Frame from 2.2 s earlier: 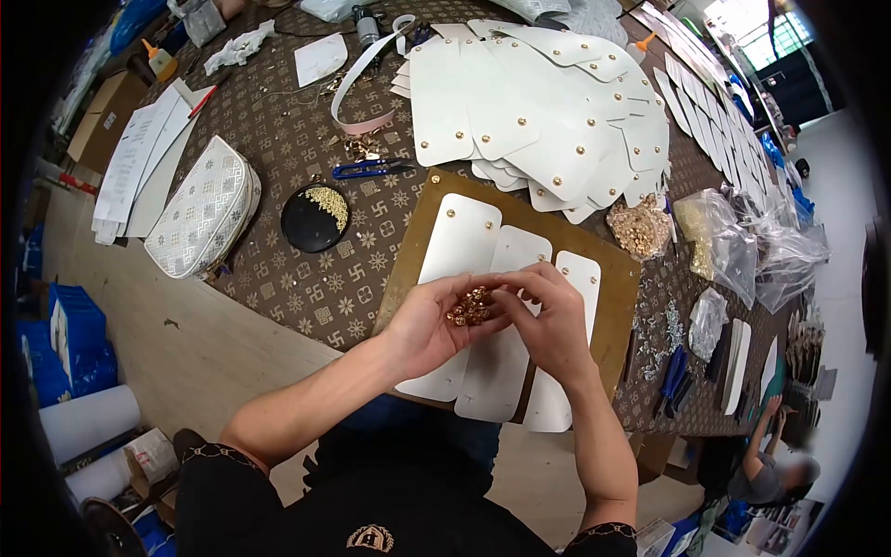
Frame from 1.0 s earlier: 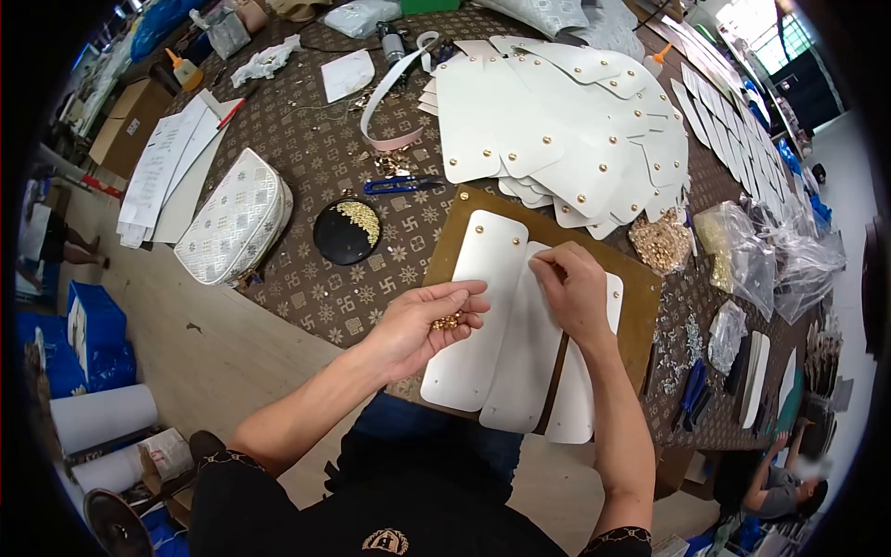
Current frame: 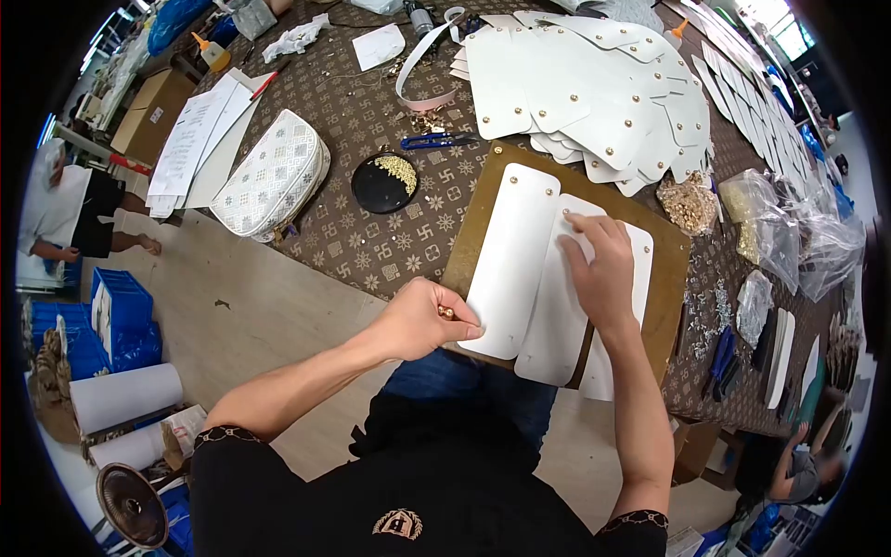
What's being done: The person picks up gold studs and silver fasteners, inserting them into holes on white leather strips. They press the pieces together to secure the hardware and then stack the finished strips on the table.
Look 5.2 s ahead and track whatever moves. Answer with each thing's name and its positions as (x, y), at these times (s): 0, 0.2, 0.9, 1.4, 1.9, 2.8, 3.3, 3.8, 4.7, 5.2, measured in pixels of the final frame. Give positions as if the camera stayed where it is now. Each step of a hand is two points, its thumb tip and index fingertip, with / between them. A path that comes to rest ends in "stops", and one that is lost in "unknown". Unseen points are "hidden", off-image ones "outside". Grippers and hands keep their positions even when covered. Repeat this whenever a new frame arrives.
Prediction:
handful of gold studs: (445, 312) (448, 309) (453, 308) (457, 298) (460, 297) (467, 295) (454, 312) (453, 313) (515, 343) (517, 331)
left hand: (477, 332)/(473, 329) (476, 330)/(473, 327) (476, 326)/(469, 322) (480, 274)/(489, 281) (498, 253)/(536, 256) (466, 272)/(488, 267) (463, 285)/(481, 277) (472, 297)/(483, 292) (533, 364)/(526, 363) (534, 359)/(527, 356)
right hand: (567, 240)/(571, 228) (553, 303)/(556, 286) (527, 339)/(526, 323) (519, 330)/(520, 312) (502, 297)/(497, 284) (566, 331)/(568, 319) (518, 343)/(520, 335) (518, 340)/(519, 339) (582, 379)/(589, 366) (581, 378)/(586, 365)

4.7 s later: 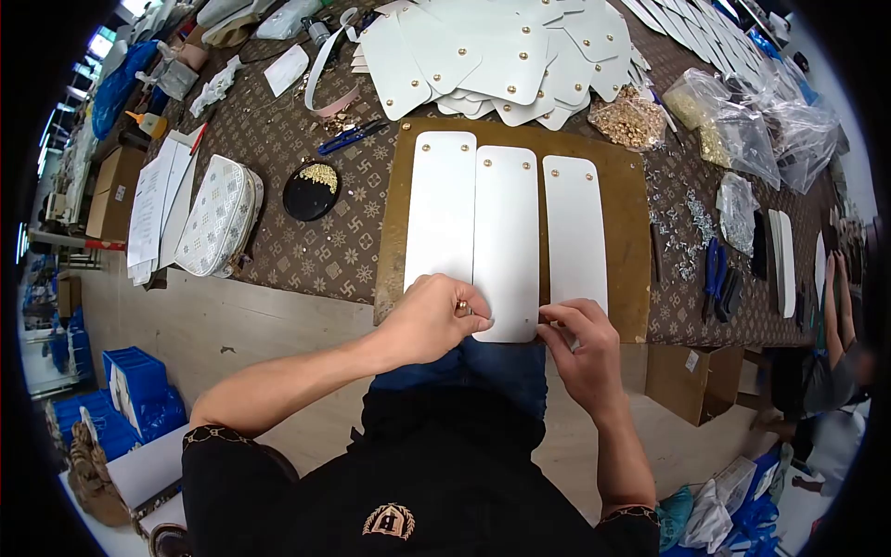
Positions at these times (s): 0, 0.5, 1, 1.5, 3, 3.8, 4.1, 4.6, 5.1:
handful of gold studs: (461, 308) (461, 295) (480, 294) (500, 293) (486, 288) (457, 299) (459, 300) (464, 296) hidden
left hand: (486, 325)/(479, 326) (486, 319)/(479, 318) (490, 277)/(490, 296) (496, 258)/(530, 264) (495, 263)/(515, 259) (472, 271)/(483, 270) (480, 270)/(490, 269) (500, 273)/(503, 281) (521, 309)/(517, 308)
right hand: (545, 329)/(547, 313) (544, 328)/(545, 313) (556, 323)/(559, 307) (523, 295)/(523, 280) (602, 323)/(607, 318) (597, 323)/(605, 325) (600, 320)/(605, 320) (537, 338)/(549, 322) (530, 328)/(544, 308)

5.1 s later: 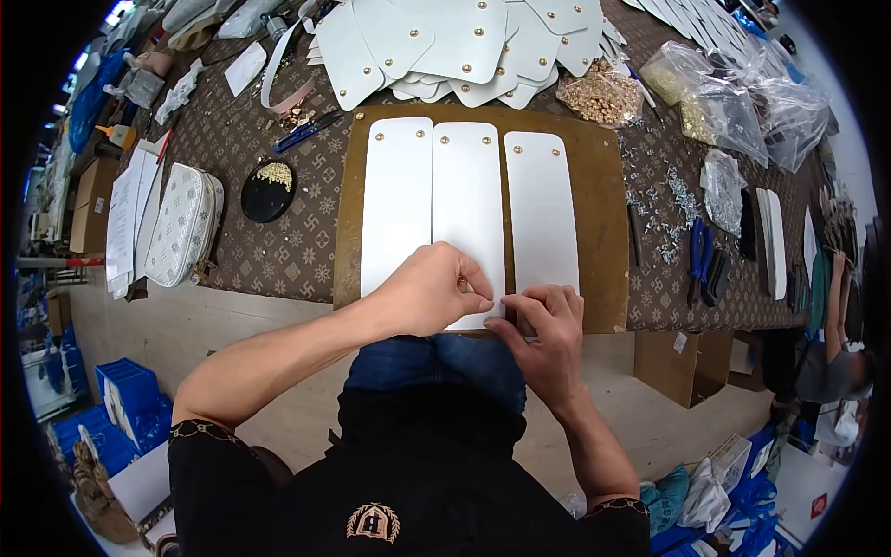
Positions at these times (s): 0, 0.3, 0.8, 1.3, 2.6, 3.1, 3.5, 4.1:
handful of gold studs: hidden hidden hidden (475, 270) (466, 273) (466, 274) (466, 275) (430, 265)
left hand: (484, 303)/(481, 302) (490, 303)/(485, 298) (487, 299)/(481, 295) (478, 225)/(513, 243) (476, 237)/(508, 248) unknown
right hand: (495, 323)/(509, 302) (496, 323)/(510, 300) (498, 322)/(510, 298) (517, 292)/(522, 271) (546, 310)/(549, 303) (535, 315)/(539, 308) stops

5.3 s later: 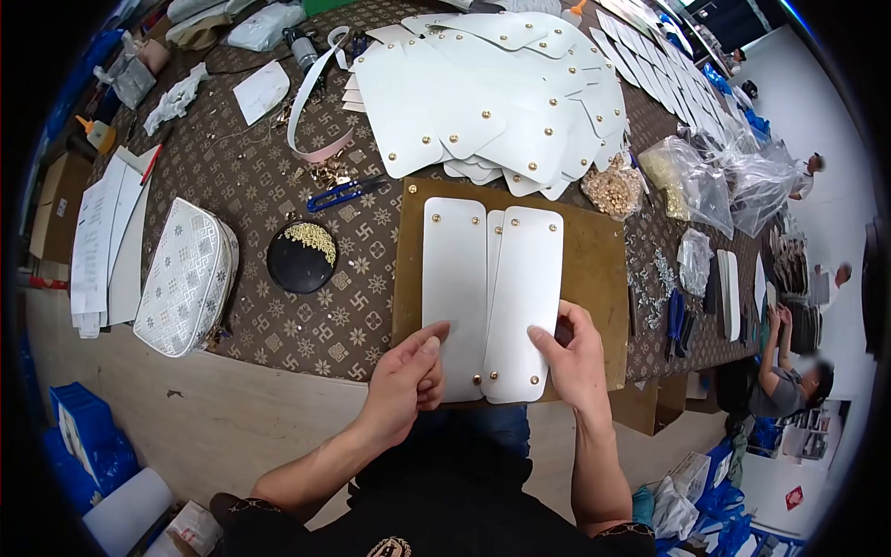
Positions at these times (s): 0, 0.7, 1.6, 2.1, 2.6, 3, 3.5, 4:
white leather strip with gold studs: (494, 299) (455, 300) hidden hidden hidden hidden hidden hidden
white leather strip with gold studs: (523, 304) (482, 294) hidden hidden hidden hidden hidden hidden
plain white leather strip: hidden hidden hidden hidden hidden hidden (729, 290) (764, 276)
left hand: (432, 340)/(448, 330) (411, 353)/(419, 330) (398, 340)/(421, 331) (495, 288)/(505, 287) (490, 282)/(500, 281) (482, 266)/(498, 263) (607, 217)/(606, 219) (621, 242)/(623, 240)
right hand: (537, 328)/(545, 305) (497, 322)/(503, 296) (620, 116)/(626, 92) (727, 303)/(751, 300) (728, 308)/(745, 302) (741, 306)/(750, 304) (733, 308)/(743, 309) (763, 299)/(766, 300)

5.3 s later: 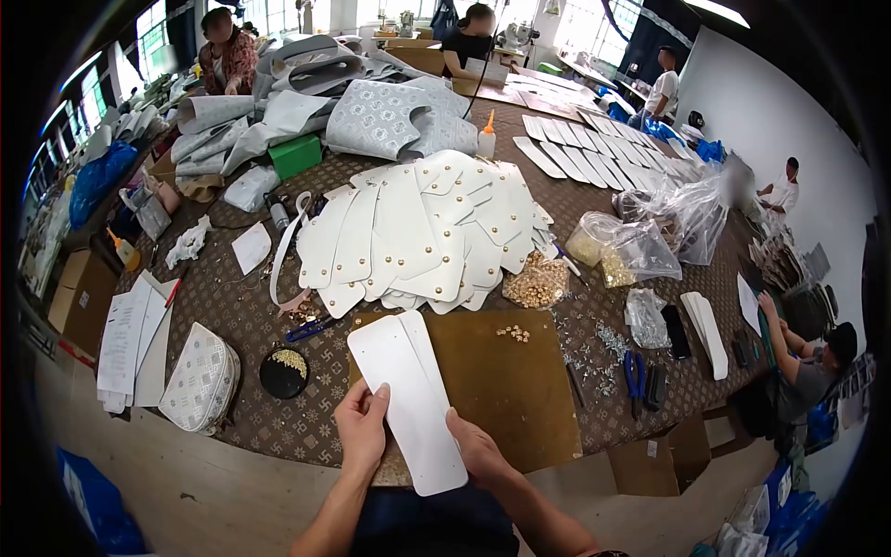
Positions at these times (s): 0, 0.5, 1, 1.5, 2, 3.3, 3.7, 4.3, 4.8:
plain white leather strip: (406, 404) (384, 409) (395, 414) stops
plain white leather strip: (432, 383) (431, 402) stops
pinch of silver fasteners: hidden hidden hidden hidden hidden hidden (652, 319) (595, 348) (567, 353)
left hand: (385, 388)/(386, 377) (357, 385)/(363, 378) (369, 391)/(372, 382) (375, 393)/(375, 381) stops
right hand: (449, 411)/(418, 416) (585, 388)/(591, 373) (638, 351)/(641, 341) (646, 311)/(638, 313) (645, 326)/(647, 322) (648, 321)/(646, 316) (650, 309)/(646, 307) (589, 353)/(588, 347) (560, 361)/(558, 355)

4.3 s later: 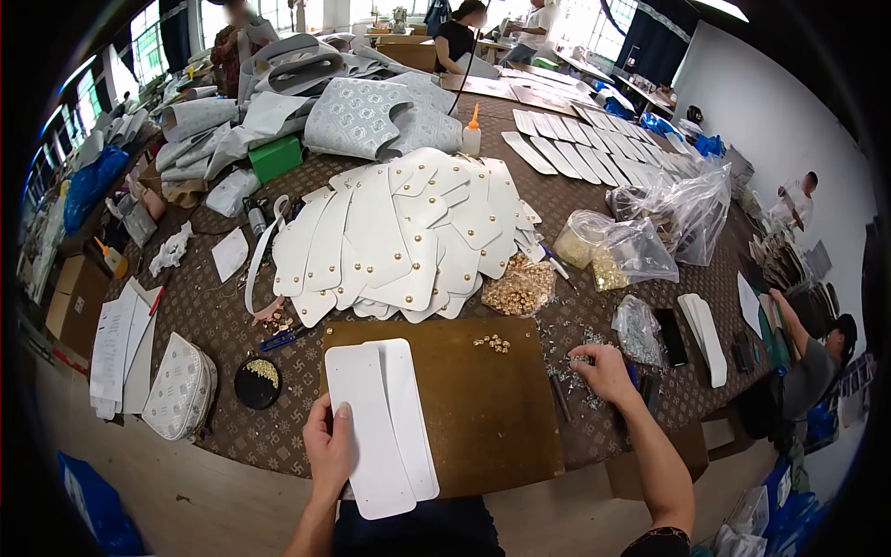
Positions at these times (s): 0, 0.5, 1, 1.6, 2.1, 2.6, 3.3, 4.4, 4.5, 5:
plain white leather strip: (369, 432) (367, 431) (366, 431) (366, 429) (391, 438) (410, 438) (427, 444) (429, 453) (430, 455) (416, 437)
pinch of silver fasteners: (579, 362) (545, 370) (493, 397) (482, 386) stops
left hand: (345, 408)/(346, 395) (342, 408)/(344, 395) (341, 409)/(342, 395) (341, 403)/(346, 390) (371, 401)/(379, 389) (397, 417)/(401, 394) (415, 431)/(420, 405) (421, 436)/(431, 414) (418, 435)/(428, 416) (397, 407)/(403, 390)
right hand: (575, 363)/(574, 356) (542, 374)/(540, 367) (503, 388)/(502, 378) (504, 390)/(499, 376) (509, 382)/(497, 370) (478, 401)/(469, 396) (467, 394)/(467, 390) (470, 399)/(474, 385) (467, 400)/(469, 384) (501, 409)/(504, 403)

